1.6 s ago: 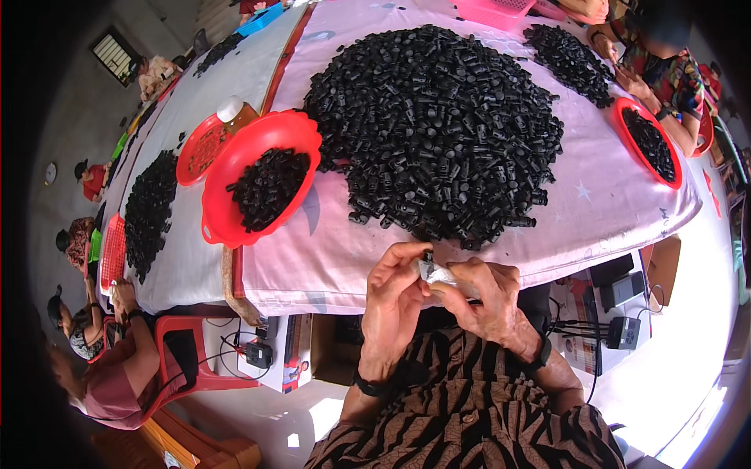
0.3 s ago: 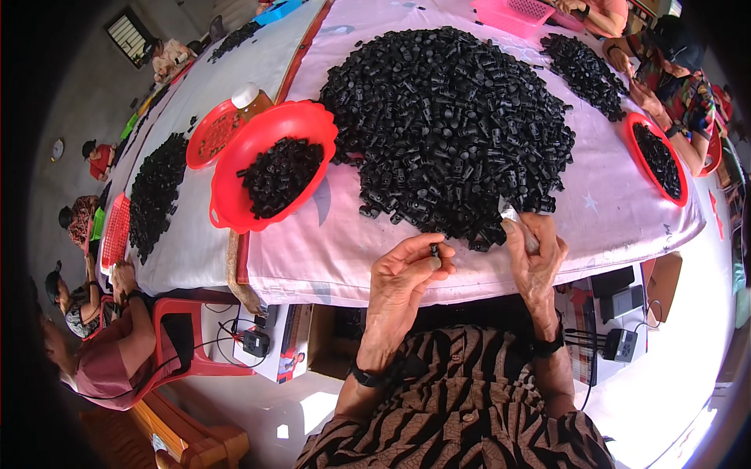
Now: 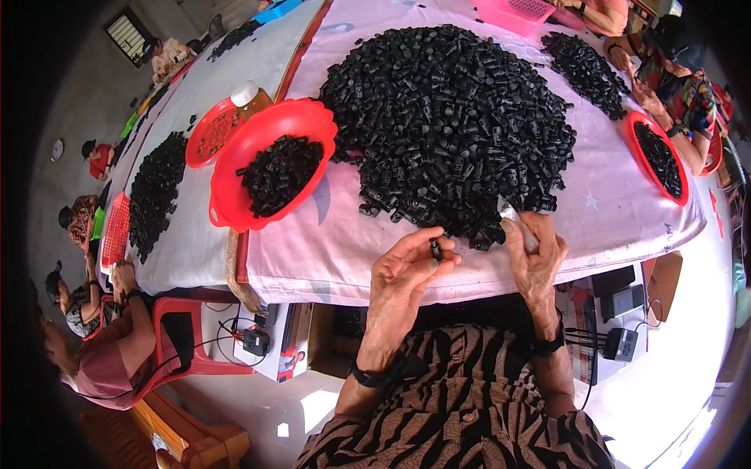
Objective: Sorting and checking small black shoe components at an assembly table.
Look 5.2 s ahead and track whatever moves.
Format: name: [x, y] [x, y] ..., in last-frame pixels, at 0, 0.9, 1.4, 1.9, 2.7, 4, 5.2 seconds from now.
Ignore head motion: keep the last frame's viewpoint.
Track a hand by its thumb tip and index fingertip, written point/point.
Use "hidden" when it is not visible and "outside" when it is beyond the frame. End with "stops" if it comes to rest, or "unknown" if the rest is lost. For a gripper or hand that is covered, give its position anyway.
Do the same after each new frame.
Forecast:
small black plastic shoe component: [435, 249] [439, 251] [416, 249] hidden hidden hidden hidden
small black plastic shoe component: hidden hidden hidden hidden [410, 232] [417, 244] [417, 246]
left hand: [437, 261]/[440, 231] [436, 255]/[445, 236] [415, 248]/[421, 238] [309, 188]/[308, 171] [397, 228]/[408, 213] [404, 243]/[417, 225] [415, 250]/[419, 230]

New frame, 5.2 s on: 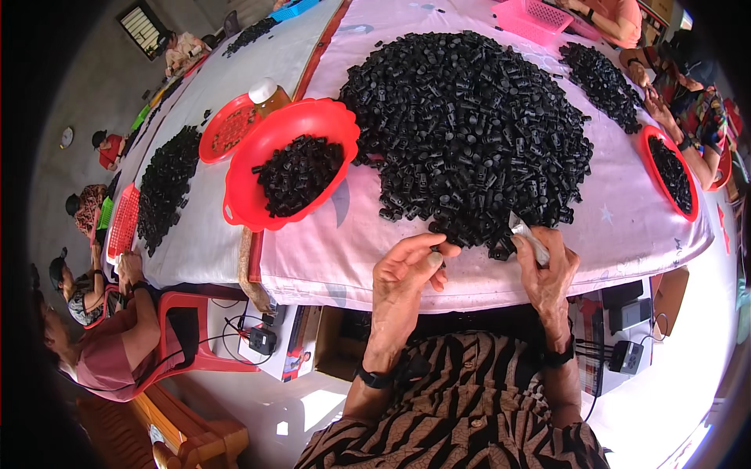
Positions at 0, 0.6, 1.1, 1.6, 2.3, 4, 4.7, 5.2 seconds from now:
small knife with white-wrapped handle: [521, 230] [488, 277] [489, 271] [495, 273] [474, 285] [468, 278] [468, 282] [471, 271]
small black plastic shoe component: [438, 254] [463, 259] [469, 275] [461, 265] [455, 264] [452, 261] [450, 262] [453, 275]
left hand: [436, 258]/[440, 239] [449, 257]/[454, 247] [458, 266]/[466, 260] [448, 262]/[462, 246] [442, 260]/[455, 246] [442, 261]/[451, 247] [436, 257]/[448, 248] [441, 262]/[454, 253]
right hand: [519, 241]/[536, 235] [484, 291]/[505, 274] [486, 283]/[505, 269] [489, 283]/[511, 268] [469, 299]/[490, 283] [463, 292]/[484, 279] [463, 295]/[484, 282] [466, 288]/[486, 275]

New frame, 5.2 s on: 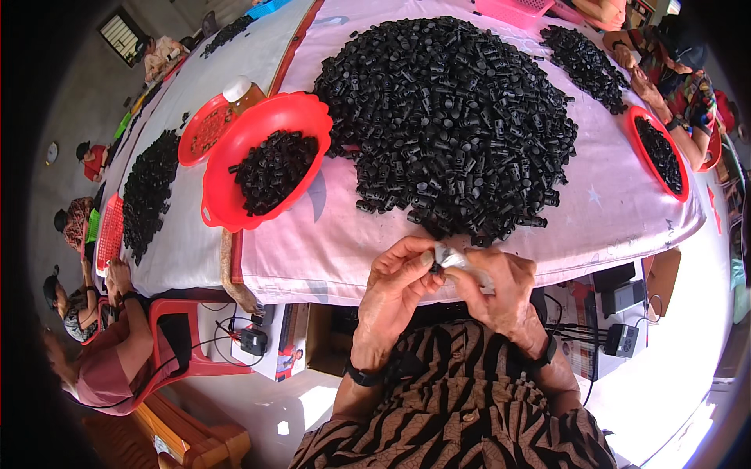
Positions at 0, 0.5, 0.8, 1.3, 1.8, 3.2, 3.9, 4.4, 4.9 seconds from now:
small knife with white-wrapped handle: [454, 260] [452, 272] [451, 271] [452, 270] [484, 253] [473, 256] [459, 264] stops
small black plastic shoe component: [435, 265] [436, 250] [435, 249] [435, 250] [436, 250] [436, 232] [439, 241] stops
left hand: [422, 252]/[435, 242] [422, 251]/[433, 238] [421, 251]/[431, 239] [421, 250]/[433, 239] [425, 245]/[436, 229] [430, 241]/[432, 213] [430, 252]/[437, 225] stops
right hand: [449, 278]/[470, 263] [447, 285]/[468, 270] [447, 285]/[469, 269] [447, 285]/[470, 270] [470, 260]/[490, 249] [470, 264]/[488, 251] [456, 275]/[477, 259] stops

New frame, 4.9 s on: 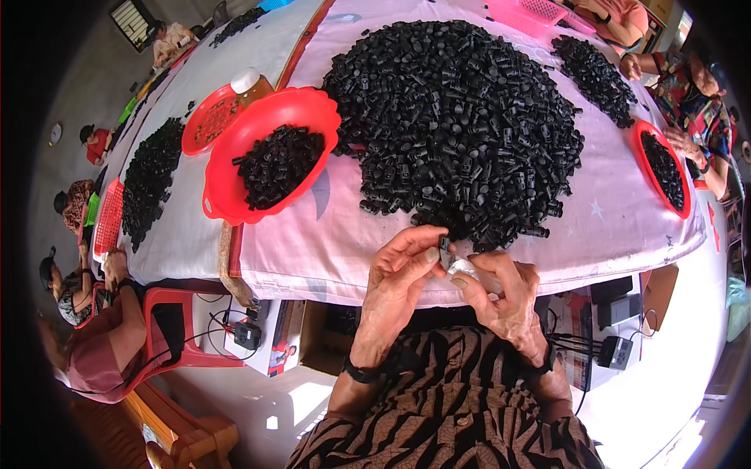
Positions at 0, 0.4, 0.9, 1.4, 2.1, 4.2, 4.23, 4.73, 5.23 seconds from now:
small knife with white-wrapped handle: [461, 266] [461, 264] [456, 267] [452, 265] [458, 270] [450, 265] [451, 265] [538, 211] [563, 209]
right hand: [458, 277]/[480, 265] [458, 275]/[480, 263] [454, 279]/[476, 267] [449, 276]/[471, 267] [451, 282]/[476, 266] [447, 277]/[466, 268] [447, 276]/[466, 267] [538, 221]/[545, 221] [567, 210]/[560, 218]

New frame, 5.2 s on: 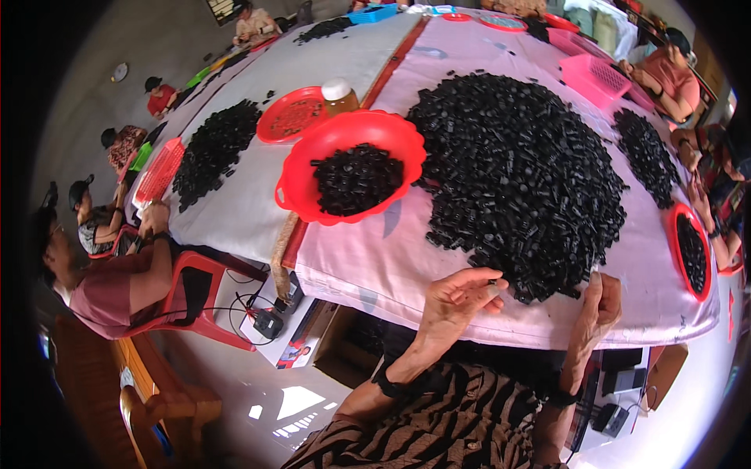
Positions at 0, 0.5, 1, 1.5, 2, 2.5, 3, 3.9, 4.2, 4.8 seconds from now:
small knife with white-wrapped handle: [595, 274] [587, 266] [581, 263] [584, 267] [583, 263] [579, 266] [577, 265] [576, 265] [580, 271] [509, 309]
small black plastic shoe component: [493, 283] [485, 276] [482, 273] [465, 274] hidden hidden hidden hidden hidden hidden
small black plastic shoe component: hidden hidden hidden hidden hidden [476, 272] [480, 271] [468, 271] [474, 278] [495, 298]
left hand: [492, 290]/[499, 272] [488, 288]/[493, 258] [485, 283]/[490, 260] [462, 277]/[468, 256] [401, 232]/[398, 214] [469, 281]/[480, 262] [478, 283]/[489, 260] [475, 283]/[477, 260] [466, 273]/[475, 262] [486, 286]/[494, 286]
right hand: [598, 276]/[591, 282] [588, 275]/[587, 278] [583, 274]/[584, 279] [586, 277]/[584, 284] [584, 274]/[585, 278] [580, 276]/[583, 281] [579, 275]/[582, 280] [576, 275]/[580, 280] [579, 282]/[582, 285] [500, 318]/[519, 309]

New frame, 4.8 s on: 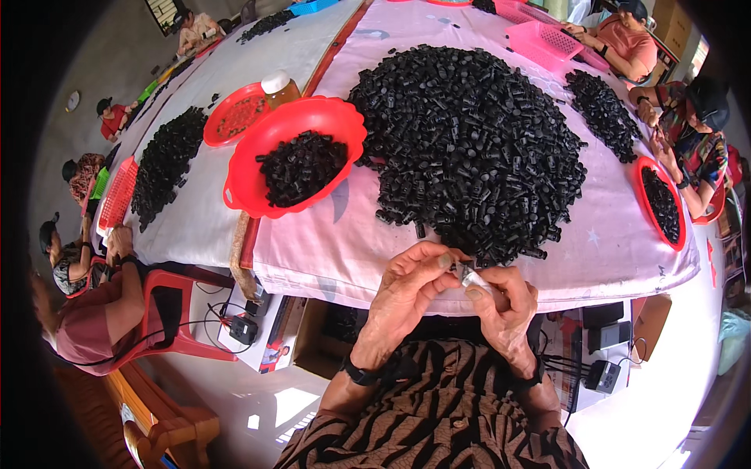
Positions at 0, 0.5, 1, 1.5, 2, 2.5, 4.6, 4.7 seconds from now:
small knife with white-wrapped handle: [473, 279] [481, 270] [459, 284] [459, 285] [453, 283] [449, 280] stops
small black plastic shoe component: [455, 269] [453, 264] [445, 262] [445, 263] [442, 262] [434, 255] stops
left hand: [444, 258]/[453, 257] [440, 265]/[456, 249] [433, 261]/[445, 244] [433, 263]/[445, 247] [431, 262]/[443, 246] [424, 251]/[436, 238] [426, 256]/[437, 245] [426, 256]/[437, 245]
right hand: [464, 289]/[483, 277] [474, 279]/[489, 270] [452, 297]/[477, 284] [451, 297]/[477, 285] [447, 295]/[471, 284] [442, 292]/[465, 281] stops

